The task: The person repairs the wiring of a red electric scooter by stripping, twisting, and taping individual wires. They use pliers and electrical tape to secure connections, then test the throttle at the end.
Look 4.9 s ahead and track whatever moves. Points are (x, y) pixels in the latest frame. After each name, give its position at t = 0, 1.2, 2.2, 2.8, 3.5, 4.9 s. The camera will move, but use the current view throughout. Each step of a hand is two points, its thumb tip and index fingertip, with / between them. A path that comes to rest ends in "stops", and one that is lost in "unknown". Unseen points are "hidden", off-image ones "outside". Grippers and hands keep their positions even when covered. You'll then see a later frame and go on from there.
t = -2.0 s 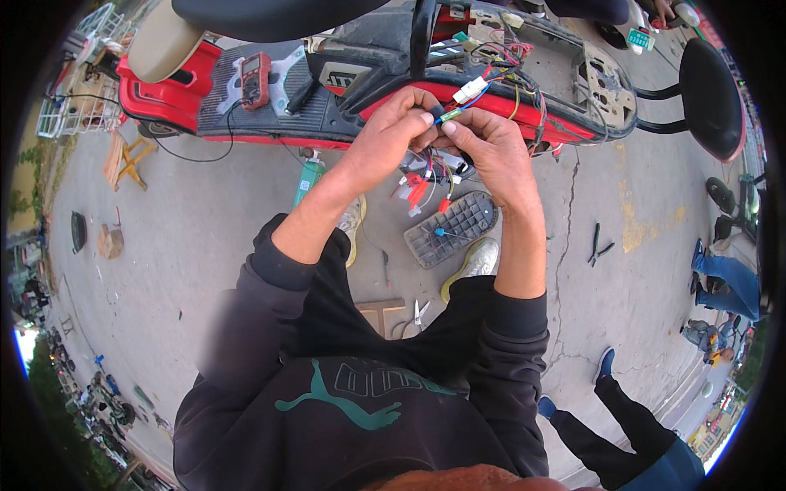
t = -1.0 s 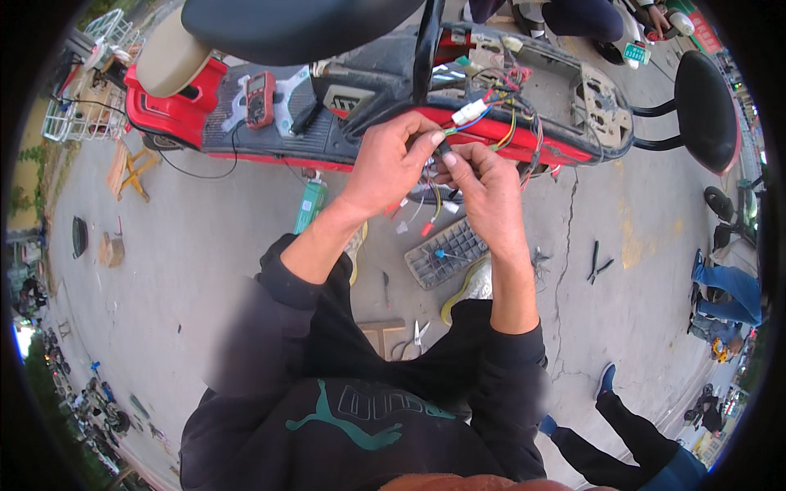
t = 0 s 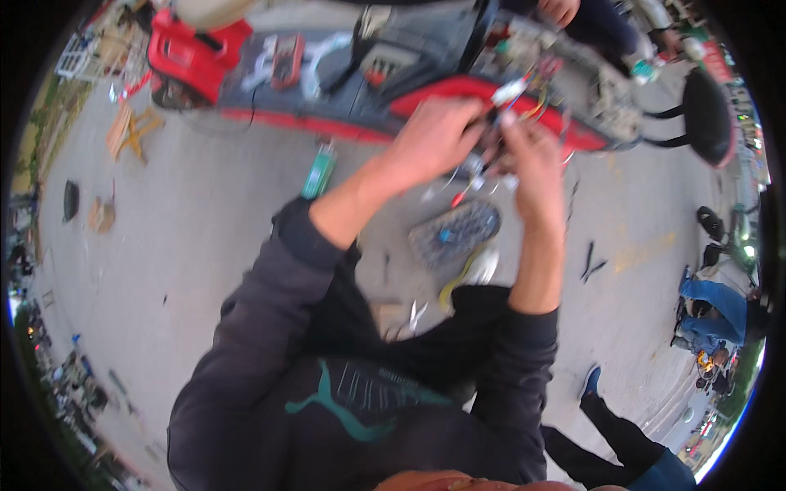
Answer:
left hand: (479, 126)/(476, 118) (489, 115)/(474, 106) (484, 105)/(479, 104) (477, 120)/(485, 109) (487, 116)/(486, 91) (486, 120)/(483, 116)
right hand: (503, 114)/(488, 129) (508, 122)/(495, 92) (492, 115)/(483, 114) (506, 104)/(495, 113) (519, 110)/(501, 106) (493, 115)/(496, 118)

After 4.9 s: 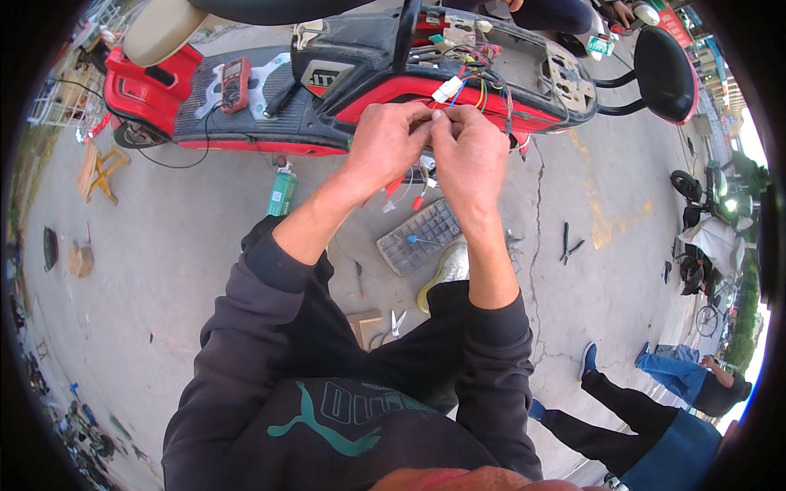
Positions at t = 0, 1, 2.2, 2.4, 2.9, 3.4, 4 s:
bundle of colored wires with connectors: (437, 115) (438, 120) (434, 125) (430, 118) (448, 125) (443, 128) (460, 139)
left hand: (436, 120)/(434, 116) (434, 121)/(435, 109) (439, 114)/(443, 118) (437, 111)/(445, 111) (444, 127)/(455, 115) (435, 128)/(432, 114) (458, 129)/(471, 142)
right hand: (442, 114)/(446, 116) (465, 111)/(453, 103) (447, 128)/(453, 131) (439, 132)/(446, 130) (447, 121)/(454, 123) (466, 127)/(455, 114) (485, 125)/(475, 117)

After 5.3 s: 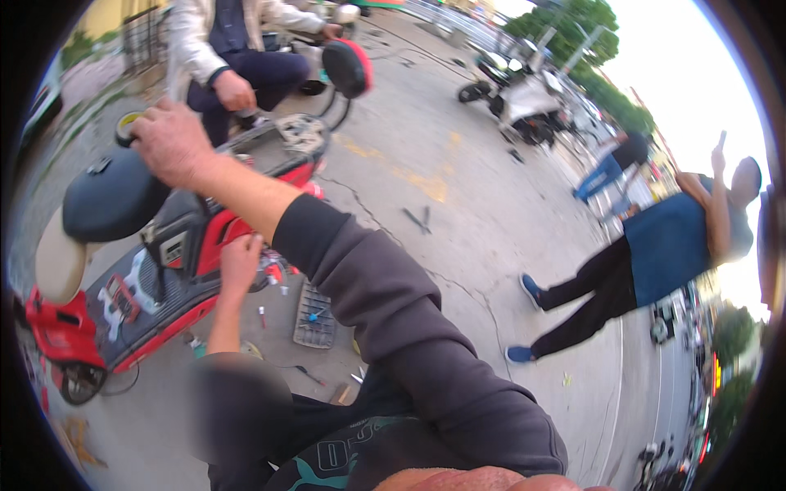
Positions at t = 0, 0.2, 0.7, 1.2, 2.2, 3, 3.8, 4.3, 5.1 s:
bundle of colored wires with connectors: (265, 252) (268, 257) (287, 223) stops
black electrical tape roll with yellow core: (130, 128) (209, 179) (302, 267) (287, 259) (259, 272) (252, 311) (238, 321) (235, 326) (209, 311)
left hand: (259, 235)/(256, 243) (260, 246)/(254, 237) (304, 298)/(291, 271) (290, 292)/(285, 269) (267, 303)/(262, 284) (262, 339)/(254, 325) (254, 339)/(241, 332) (246, 339)/(242, 340) (192, 331)/(212, 313)
right hand: (138, 147)/(145, 138) (207, 200)/(216, 190) (320, 242)/(301, 258) (311, 250)/(308, 236) (286, 255)/(282, 248) (267, 295)/(267, 287) (257, 304)/(255, 304) (251, 294)/(253, 289) (239, 316)/(217, 290)

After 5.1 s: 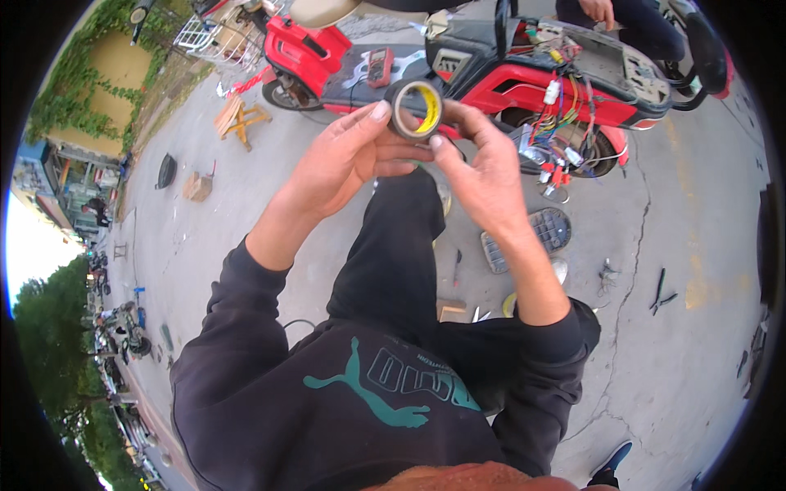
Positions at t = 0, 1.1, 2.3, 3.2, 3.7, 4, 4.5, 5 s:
bundle of colored wires with connectors: (555, 120) (555, 120) (555, 120) (570, 119) (557, 110) (552, 115) (536, 114) (537, 116)
black electrical tape roll with yellow core: (415, 109) (420, 89) hidden hidden outside outside hidden hidden
left hand: (376, 102)/(416, 113) (419, 154)/(398, 138) (488, 187)/(493, 174) (565, 144)/(567, 113) (550, 146)/(546, 105) (546, 120)/(544, 113) (534, 114)/(544, 109) (536, 109)/(544, 113)
right hand: (438, 140)/(443, 104) (543, 122)/(538, 126) (507, 184)/(478, 169) (586, 103)/(575, 107) (571, 107)/(564, 112) (569, 108)/(560, 112) (546, 117)/(544, 120) (544, 116)/(540, 117)

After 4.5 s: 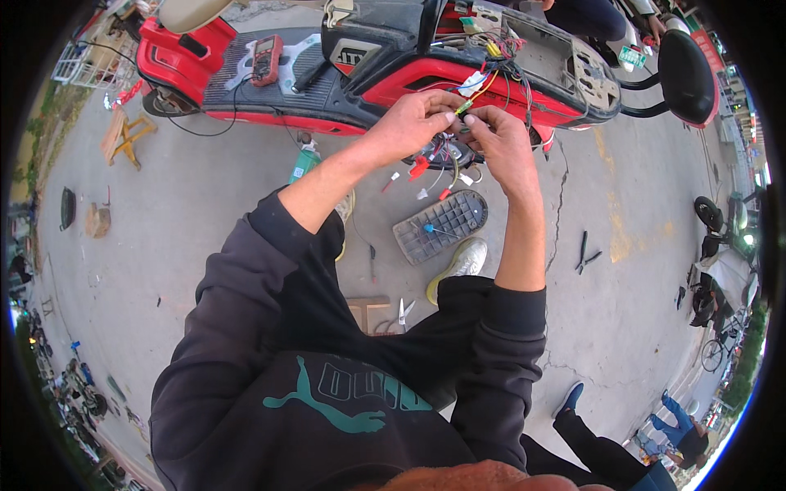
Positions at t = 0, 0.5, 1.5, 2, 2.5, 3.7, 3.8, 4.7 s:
left hand: (456, 115)/(466, 106) (458, 110)/(467, 111) (460, 114)/(460, 114) (455, 115)/(452, 116) (459, 122)/(466, 112) (463, 119)/(469, 114) (465, 116)/(469, 115) (467, 122)/(465, 119)
right hand: (469, 116)/(465, 118) (468, 116)/(462, 116) (469, 124)/(464, 119) (467, 132)/(463, 131) (472, 116)/(462, 118) (485, 110)/(478, 103) (481, 109)/(477, 108) (473, 102)/(468, 112)

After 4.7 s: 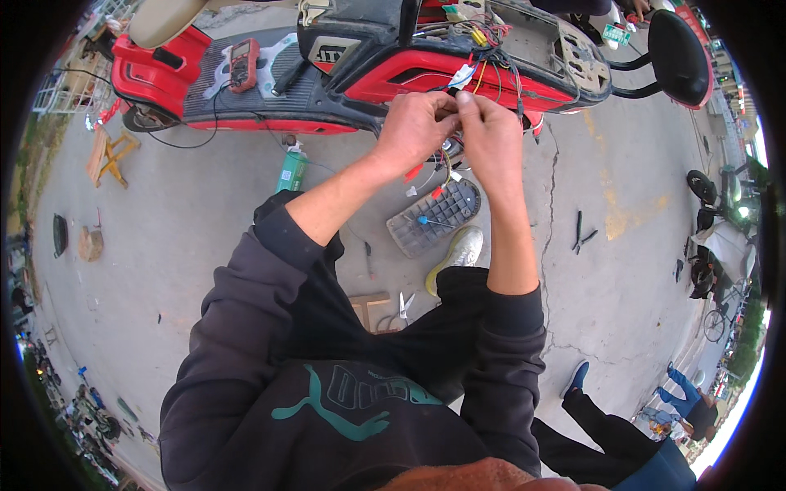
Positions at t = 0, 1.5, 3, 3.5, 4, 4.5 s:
bundle of colored wires with connectors: (457, 103) (467, 108) (462, 108) (461, 114) (469, 117) (526, 175)
black electrical tape roll with yellow core: hidden hidden hidden outside outside (479, 54)
left hand: (456, 113)/(454, 110) (468, 114)/(463, 109) (458, 100)/(472, 87) (454, 140)/(460, 96) outside (464, 98)/(466, 74)
right hand: (462, 93)/(457, 103) (471, 95)/(468, 99) (464, 98)/(459, 118) (469, 101)/(468, 112) (449, 101)/(465, 115) (508, 90)/(508, 75)

